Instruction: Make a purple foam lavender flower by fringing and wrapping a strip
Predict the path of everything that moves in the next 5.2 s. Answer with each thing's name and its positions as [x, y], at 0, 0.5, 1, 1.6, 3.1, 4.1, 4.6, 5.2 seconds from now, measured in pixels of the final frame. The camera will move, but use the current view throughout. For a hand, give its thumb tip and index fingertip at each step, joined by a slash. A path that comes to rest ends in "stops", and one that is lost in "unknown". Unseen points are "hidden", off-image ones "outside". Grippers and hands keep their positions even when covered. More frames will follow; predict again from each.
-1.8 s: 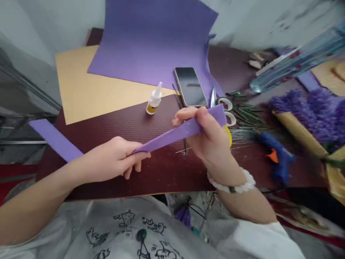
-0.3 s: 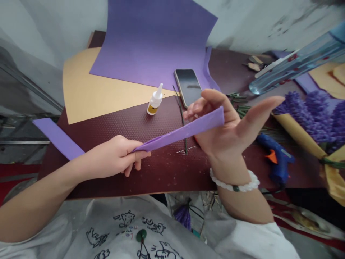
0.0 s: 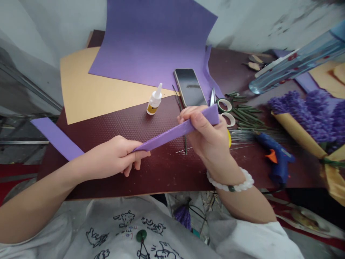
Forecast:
long purple foam strip: [136, 150] [136, 149] [136, 148] [140, 146] [164, 124] [141, 131] stops
left hand: [149, 154]/[143, 166] [149, 151]/[145, 163] [150, 151]/[145, 163] [146, 154]/[141, 162] [131, 136]/[141, 128] [134, 134]/[139, 124] [143, 145]/[149, 146] [139, 129]/[144, 121]
right hand: [192, 114]/[188, 121] [177, 133]/[160, 107] [168, 133]/[152, 120] [169, 122]/[167, 124] [202, 106]/[188, 105] [163, 119]/[163, 118] [148, 110]/[152, 104] [195, 82]/[187, 78]

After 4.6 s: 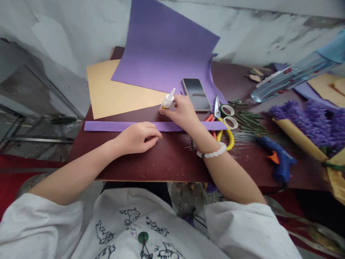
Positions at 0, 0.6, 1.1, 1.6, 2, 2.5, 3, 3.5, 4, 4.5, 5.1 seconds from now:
left hand: [157, 138]/[161, 140] [155, 124]/[158, 118] [163, 129]/[164, 121] [156, 125]/[149, 134] [154, 111]/[151, 126] [163, 129]/[164, 125] [156, 116]/[141, 135] [164, 123]/[151, 136] [165, 132]/[157, 132] [161, 121]/[152, 135] [164, 125]/[152, 132]
right hand: [161, 111]/[164, 106] [204, 86]/[197, 83] [160, 123]/[163, 108] [158, 127]/[155, 119] [152, 132]/[154, 111] [159, 125]/[161, 109] [153, 128]/[151, 112] [155, 128]/[145, 109] [155, 129]/[153, 103] [152, 134]/[145, 111] [153, 137]/[147, 107]

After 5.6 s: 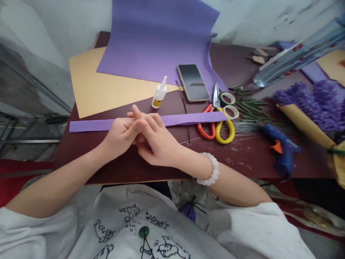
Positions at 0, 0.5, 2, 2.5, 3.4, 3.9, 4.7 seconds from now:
small white glue bottle with yellow label: [160, 94] [160, 94] [183, 86] [180, 100] [174, 105] [176, 104] [184, 109]
left hand: [152, 122]/[140, 141] [143, 116]/[138, 141] [165, 158]/[161, 166] [159, 163]/[172, 174] [160, 160]/[180, 132] [160, 150]/[166, 142] [141, 127]/[148, 122]
right hand: [143, 142]/[127, 111] [141, 151]/[126, 110] [180, 81]/[179, 79] [179, 97]/[182, 97] [175, 103]/[177, 101] [177, 103]/[179, 100] [180, 106]/[185, 109]

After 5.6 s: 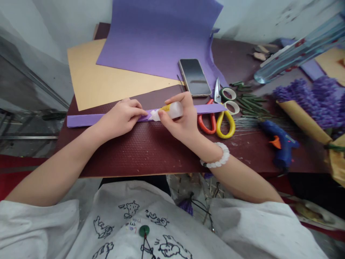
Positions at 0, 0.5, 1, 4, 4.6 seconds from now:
small white glue bottle with yellow label: [167, 112] [167, 112] [163, 113] [151, 109] [152, 107]
right hand: [158, 113]/[168, 106] [160, 113]/[167, 106] [156, 121]/[160, 115] [160, 61]/[150, 104] [163, 56]/[151, 105]

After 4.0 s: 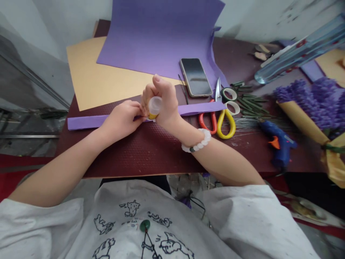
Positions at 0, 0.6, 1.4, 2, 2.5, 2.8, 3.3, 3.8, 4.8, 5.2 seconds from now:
small white glue bottle with yellow label: [154, 109] [155, 107] [157, 107] [158, 107] [164, 108] [156, 108] [150, 110] [154, 106] [167, 111] [171, 106]
left hand: [143, 117]/[147, 119] [143, 117]/[147, 120] [143, 118]/[148, 118] [144, 118]/[148, 119] [143, 117]/[147, 118] [142, 118]/[146, 118] [140, 118]/[144, 119] [154, 124]/[150, 116] [145, 124]/[152, 115] [145, 118]/[151, 113]
right hand: [164, 61]/[153, 104] [168, 56]/[154, 105] [173, 55]/[159, 104] [160, 67]/[153, 106] [168, 66]/[159, 107] [154, 69]/[157, 103] [143, 78]/[150, 102] [152, 69]/[147, 104] [153, 110]/[173, 117] [162, 101]/[174, 113]

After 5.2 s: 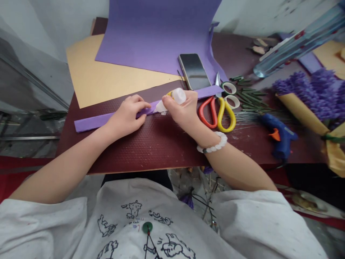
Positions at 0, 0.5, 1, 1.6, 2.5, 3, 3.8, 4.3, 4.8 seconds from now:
long purple foam strip: [150, 109] [151, 108] [151, 108] [151, 107] [148, 108] [135, 112] [119, 116] stops
small white glue bottle with yellow label: [171, 100] [174, 100] [174, 100] [182, 98] [204, 88] [197, 94] [185, 103] stops
left hand: [145, 114]/[152, 109] [146, 114]/[153, 110] [146, 115]/[156, 114] [154, 122]/[158, 109] [158, 124]/[160, 107] [140, 129]/[143, 113] [153, 112]/[159, 107] [149, 115]/[158, 111] [150, 115]/[158, 110]
right hand: [162, 96]/[174, 108] [164, 97]/[178, 108] [164, 97]/[181, 108] [172, 94]/[185, 106] [212, 75]/[216, 89] unknown

